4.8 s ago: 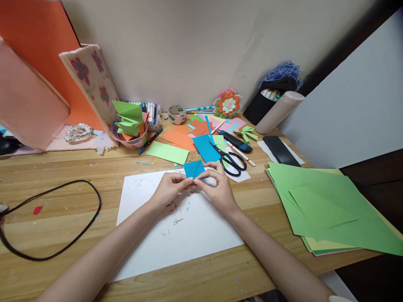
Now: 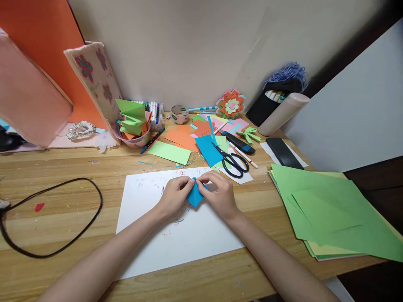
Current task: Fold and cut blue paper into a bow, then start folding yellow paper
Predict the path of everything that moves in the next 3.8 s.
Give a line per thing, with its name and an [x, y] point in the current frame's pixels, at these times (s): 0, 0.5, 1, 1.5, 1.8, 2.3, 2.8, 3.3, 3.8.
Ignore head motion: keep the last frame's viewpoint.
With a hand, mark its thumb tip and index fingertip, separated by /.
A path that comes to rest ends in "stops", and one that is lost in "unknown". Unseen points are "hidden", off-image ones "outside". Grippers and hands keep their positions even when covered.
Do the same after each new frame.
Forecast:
left hand: [195, 179]/[189, 192] [192, 176]/[188, 189] [195, 176]/[182, 186] [194, 174]/[183, 187] [194, 178]/[188, 190] [194, 180]/[189, 191] [198, 181]/[192, 184] [197, 180]/[189, 184] [197, 180]/[189, 186]

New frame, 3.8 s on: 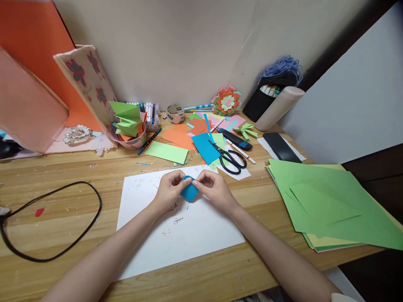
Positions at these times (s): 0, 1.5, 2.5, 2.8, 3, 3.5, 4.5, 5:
folded blue paper: [190, 190] [194, 171] stops
left hand: [194, 178]/[186, 185] [196, 177]/[195, 186] [197, 179]/[198, 187] [198, 181]/[200, 187] [197, 176]/[198, 186] [197, 178]/[196, 186] [199, 186]/[199, 191] [200, 182]/[196, 188]
right hand: [194, 181]/[198, 185] [194, 184]/[191, 184] [195, 178]/[198, 179] [196, 179]/[199, 181] [197, 180]/[199, 181] [196, 179]/[197, 183] [196, 181]/[200, 178] [200, 173]/[204, 171]

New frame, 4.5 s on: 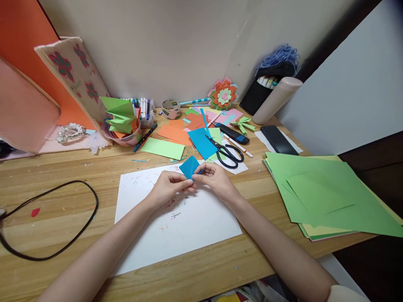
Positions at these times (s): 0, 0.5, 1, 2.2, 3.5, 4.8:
folded blue paper: [190, 167] [190, 166] [188, 168] [188, 170] [190, 171] [195, 177]
left hand: [195, 181]/[196, 186] [196, 178]/[192, 184] [196, 177]/[195, 184] [197, 179]/[194, 188] [187, 169]/[193, 164] [196, 179]/[197, 169]
right hand: [192, 176]/[196, 173] [195, 169]/[200, 166] [194, 172]/[199, 168] [193, 178]/[198, 182] [197, 176]/[195, 174] [201, 176]/[198, 177]

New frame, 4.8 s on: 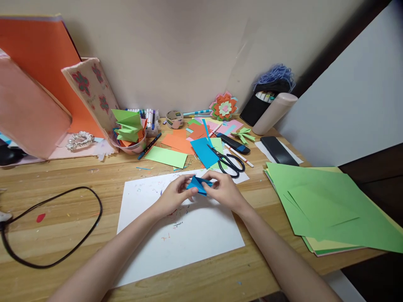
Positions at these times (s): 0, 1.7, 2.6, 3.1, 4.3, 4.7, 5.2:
folded blue paper: [198, 185] [192, 174] [189, 171] [190, 183] stops
right hand: [204, 185]/[201, 185] [208, 169]/[212, 173] [204, 171]/[206, 171] [196, 182]/[196, 176] [197, 179]/[199, 186] [198, 179]/[200, 187] [195, 180]/[194, 179]

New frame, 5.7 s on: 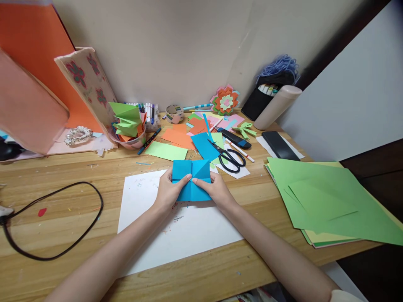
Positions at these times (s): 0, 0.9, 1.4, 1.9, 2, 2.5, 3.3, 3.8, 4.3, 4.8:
folded blue paper: [191, 180] [193, 182] [192, 185] [194, 180] [194, 180] [192, 185] [189, 188] [191, 182] stops
left hand: [192, 174]/[187, 170] [191, 172]/[186, 170] [187, 167]/[188, 171] [193, 175]/[194, 171] [192, 174]/[195, 170] [193, 176]/[192, 178] [195, 175]/[188, 178] [194, 175]/[189, 176] [194, 180]/[190, 175] [195, 178]/[192, 175]
right hand: [193, 179]/[192, 177] [193, 179]/[193, 172] [192, 182]/[190, 172] [195, 178]/[193, 170] [195, 178]/[193, 169] [192, 183]/[191, 175] [189, 189]/[189, 183] [193, 180]/[189, 178] [196, 173]/[192, 172] [198, 171]/[194, 176]

